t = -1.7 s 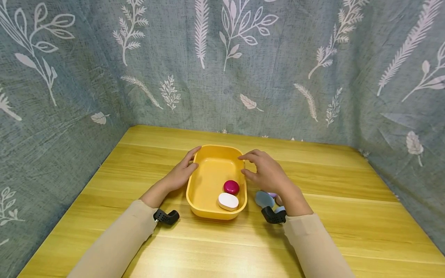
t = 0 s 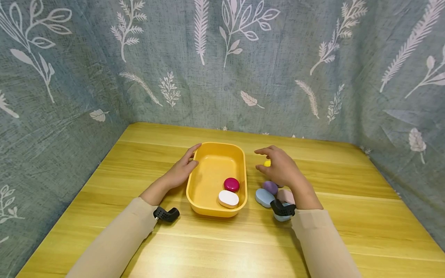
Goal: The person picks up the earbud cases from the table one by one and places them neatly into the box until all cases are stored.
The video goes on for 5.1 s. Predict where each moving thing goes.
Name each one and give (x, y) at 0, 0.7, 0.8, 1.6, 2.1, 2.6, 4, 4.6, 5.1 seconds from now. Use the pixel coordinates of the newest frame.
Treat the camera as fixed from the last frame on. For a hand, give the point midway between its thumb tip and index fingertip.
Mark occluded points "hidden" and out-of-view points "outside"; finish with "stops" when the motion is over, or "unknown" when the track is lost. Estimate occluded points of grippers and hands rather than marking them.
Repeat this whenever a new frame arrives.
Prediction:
right hand: (259, 159) (265, 162) (266, 162) (272, 169) (273, 172) (278, 175) (277, 174) (277, 172) (276, 169)

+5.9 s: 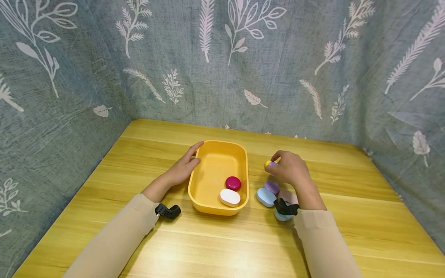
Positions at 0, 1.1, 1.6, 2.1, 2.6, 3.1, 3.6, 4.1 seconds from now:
round purple earbud case: (273, 166) (266, 159) (262, 157) (258, 156) (251, 159) (243, 164) (235, 166) (228, 170)
right hand: (273, 163) (265, 156) (261, 155) (257, 154) (250, 158) (242, 162) (235, 165) (228, 168)

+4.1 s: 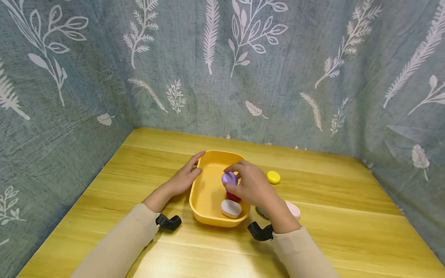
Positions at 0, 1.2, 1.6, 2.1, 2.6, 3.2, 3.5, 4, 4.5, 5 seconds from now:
round purple earbud case: (229, 179) (220, 187) (217, 190) (213, 194) (211, 197) (210, 199) (209, 200) stops
right hand: (230, 177) (221, 185) (217, 189) (214, 192) (212, 194) (209, 197) (209, 199) (209, 201) stops

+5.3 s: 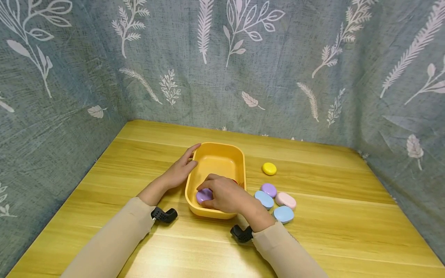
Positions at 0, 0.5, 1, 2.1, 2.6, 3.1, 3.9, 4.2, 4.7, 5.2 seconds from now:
right hand: (204, 196) (205, 195) (206, 193) (219, 182) (224, 178) (227, 174) (236, 168) (238, 167) (242, 165) (247, 162)

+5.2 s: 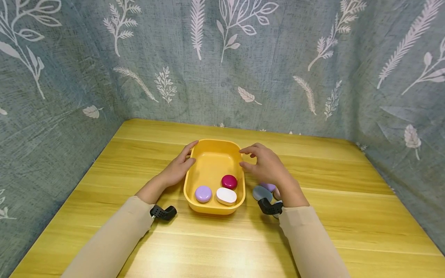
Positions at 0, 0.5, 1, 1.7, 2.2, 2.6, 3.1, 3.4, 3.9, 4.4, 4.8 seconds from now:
right hand: (244, 158) (250, 157) (256, 156) (264, 158) (265, 161) (266, 163) (267, 162) (266, 162) (266, 163) stops

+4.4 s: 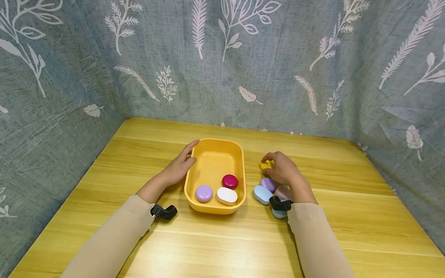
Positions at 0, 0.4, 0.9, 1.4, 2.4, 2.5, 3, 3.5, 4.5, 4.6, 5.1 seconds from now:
round yellow earbud case: (266, 165) (267, 166) (267, 165) (266, 162) (262, 156) (261, 156) (256, 155) (249, 156) (230, 165) (229, 166) (223, 169)
right hand: (266, 165) (266, 166) (266, 163) (265, 161) (260, 156) (260, 156) (255, 155) (248, 156) (230, 166) (229, 166) (225, 169)

